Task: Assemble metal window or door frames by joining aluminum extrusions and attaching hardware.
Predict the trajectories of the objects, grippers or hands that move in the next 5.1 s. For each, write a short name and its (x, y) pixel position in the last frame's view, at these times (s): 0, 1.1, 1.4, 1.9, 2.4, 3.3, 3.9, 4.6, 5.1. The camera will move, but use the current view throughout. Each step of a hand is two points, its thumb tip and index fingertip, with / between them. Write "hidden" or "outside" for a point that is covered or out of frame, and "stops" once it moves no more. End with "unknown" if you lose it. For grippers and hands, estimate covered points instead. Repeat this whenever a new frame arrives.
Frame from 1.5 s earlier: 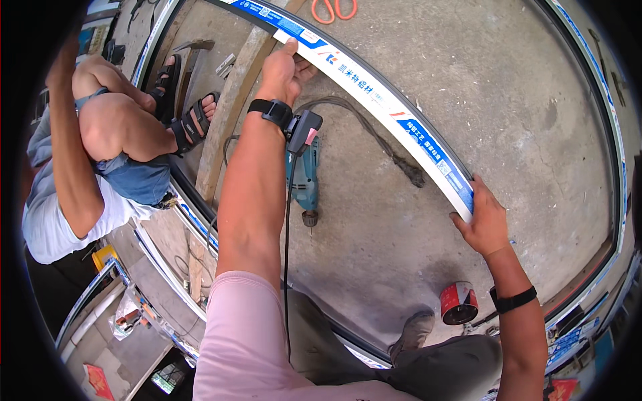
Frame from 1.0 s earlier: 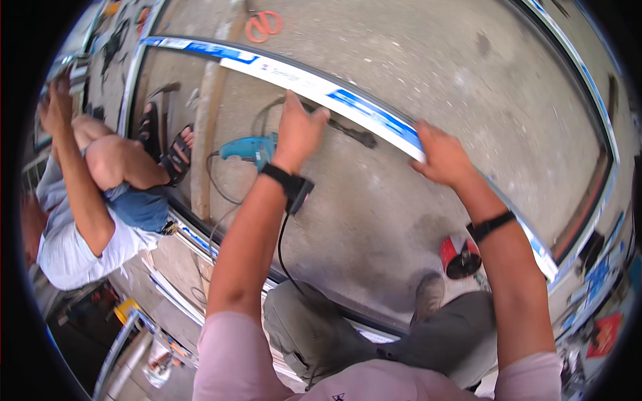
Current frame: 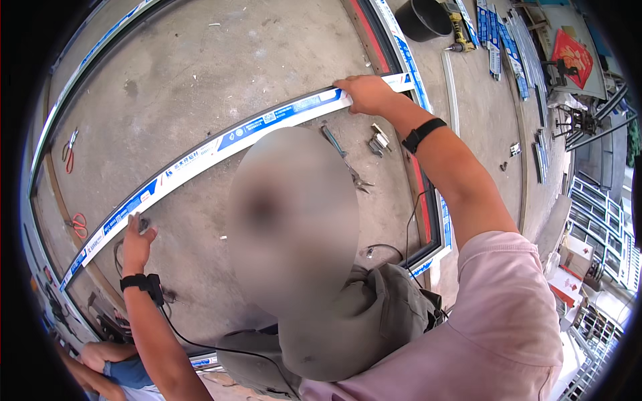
long white aluminum strip: (221, 356) (221, 356) (221, 356) (221, 356) (221, 356) (230, 343) (228, 357) (240, 346) (258, 335)
small aluminum bracket block: (379, 140) (218, 215) (173, 234) (152, 240) (111, 268) stops
left hand: (153, 232)/(136, 215) (243, 335)/(230, 349) (243, 333)/(231, 350) (225, 333)/(221, 349) (224, 336)/(225, 345) (251, 339)/(252, 342) (253, 362)/(245, 351) (239, 358)/(221, 351) (250, 350)/(243, 349)
right hand: (356, 111)/(344, 89) (209, 231)/(210, 216) (165, 255)/(167, 242) (140, 268)/(142, 254) (111, 297)/(109, 277) (212, 318)/(204, 308) (269, 355)/(259, 342) (298, 343)/(293, 327) (240, 257)/(225, 238)

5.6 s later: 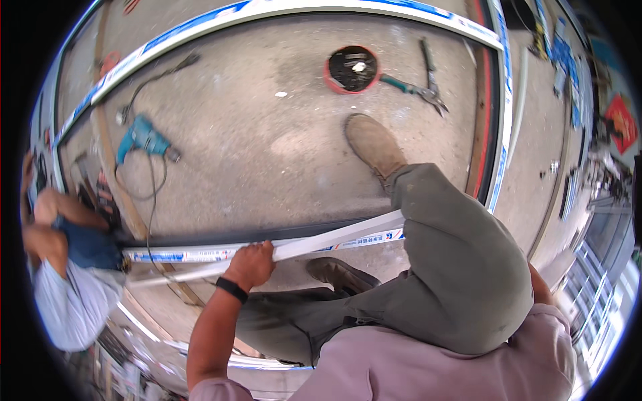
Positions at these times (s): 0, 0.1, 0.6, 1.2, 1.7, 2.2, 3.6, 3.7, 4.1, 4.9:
long white aluminum strip: (281, 253) (280, 255) (282, 265) (290, 258) (287, 246) (290, 236) (329, 234) stops
left hand: (273, 265)/(265, 251) (267, 269)/(260, 254) (264, 275)/(256, 260) (338, 259)/(332, 244) (338, 244)/(340, 232) (282, 243)/(276, 234) (269, 246)/(267, 234) (270, 245)/(269, 234) (273, 243)/(271, 232) (269, 249)/(268, 234)
right hand: (333, 118)/(334, 112) (345, 117)/(347, 112) (390, 167)/(390, 161) (460, 204)/(459, 198) (405, 187)/(403, 186) (347, 211)/(344, 208) (401, 223)/(400, 214) (399, 222)/(398, 213) (397, 224)/(396, 214) (402, 228)/(399, 216)

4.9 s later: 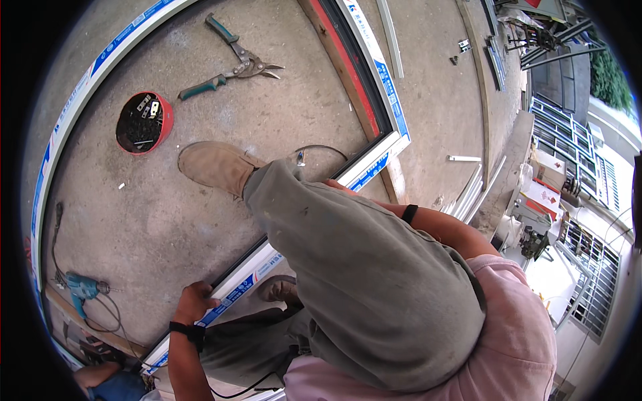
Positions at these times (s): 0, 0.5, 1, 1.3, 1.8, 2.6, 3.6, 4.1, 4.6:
long white aluminum strip: (261, 256) (262, 253) (263, 254) (262, 254) (262, 254) (265, 250) (263, 251) (212, 298) (208, 302)
left hand: (218, 305)/(210, 292) (219, 306)/(210, 292) (220, 305)/(210, 291) (219, 306)/(210, 290) (241, 276)/(237, 264) (250, 269)/(245, 258) (257, 267)/(254, 253) (261, 261)/(258, 249) (185, 347)/(165, 332)
right hand: (319, 209)/(310, 199) (319, 206)/(315, 197) (378, 134)/(410, 125) (389, 129)/(416, 145) (383, 134)/(391, 144) (394, 135)/(389, 140) (231, 160)/(223, 135) (340, 209)/(322, 194) (341, 205)/(318, 189)

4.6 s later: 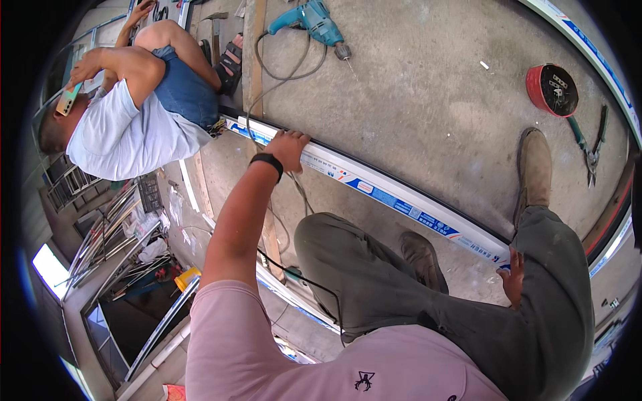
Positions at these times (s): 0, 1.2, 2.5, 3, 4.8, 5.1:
long white aluminum strip: (386, 185) (309, 152) stops
left hand: (298, 167)/(305, 139) (301, 158)/(305, 140) (298, 129)/(270, 134) (304, 133)/(285, 151) (292, 135)/(289, 146) (291, 133)/(287, 144)
right hand: (500, 273)/(512, 249) (514, 377)/(529, 367) (431, 86)/(420, 64) (406, 90)/(395, 76) outside outside

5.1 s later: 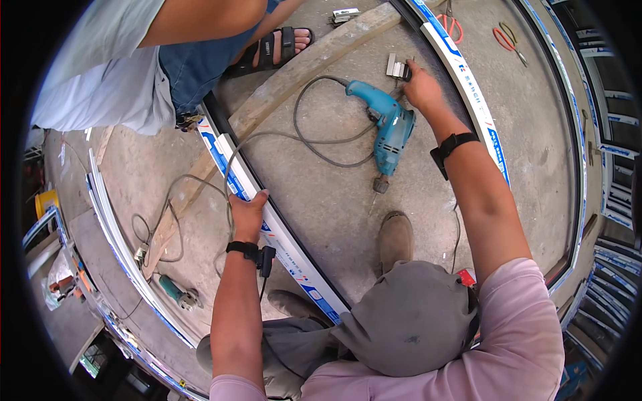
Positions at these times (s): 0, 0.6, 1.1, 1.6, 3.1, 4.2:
teal corded electric drill: (393, 130) (386, 142) (388, 160) (374, 182) (218, 253) (231, 245)
left hand: (265, 190)/(247, 189) (266, 194)/(242, 192) (334, 199)/(316, 172) (357, 187)/(337, 169) (219, 226)/(215, 229) (224, 216)/(181, 166)
right hand: (405, 85)/(411, 63) (375, 127)/(396, 106) (382, 142)/(395, 136) (367, 172)/(379, 150) (431, 135)/(435, 121) (322, 208)/(307, 198)

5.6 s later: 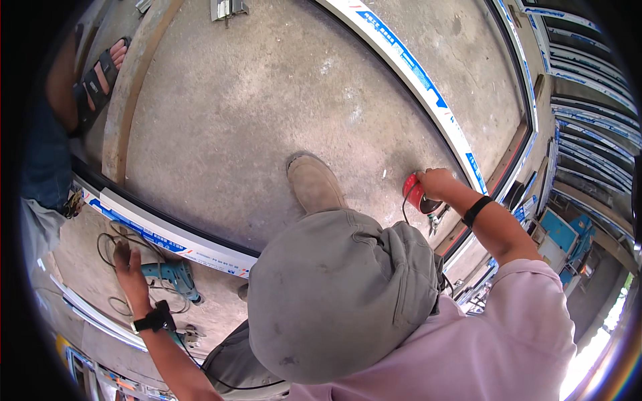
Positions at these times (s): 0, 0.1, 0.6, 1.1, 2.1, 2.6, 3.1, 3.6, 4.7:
small aluminum bracket block: (229, 8) (229, 8) (229, 8) (229, 8) (229, 8) (229, 8) (229, 8) (227, 11) (154, 192)
red can of screws: (421, 192) (421, 192) (407, 182) (390, 166) (376, 185) stops
left hand: (132, 252)/(122, 243) (138, 239)/(129, 230) (155, 236)/(155, 237) (141, 262)/(141, 262) (143, 209)/(144, 212) (151, 204)/(145, 218) (151, 209)/(143, 220) (151, 208)/(143, 220) (153, 214)/(143, 176)
right hand: (428, 191)/(421, 178) (425, 186)/(419, 177) (415, 172)/(413, 169) (409, 158)/(404, 156) (324, 151)/(306, 150) (269, 62)/(259, 31) (239, 27)/outside (244, 14)/(238, 2) (170, 202)/(150, 180)

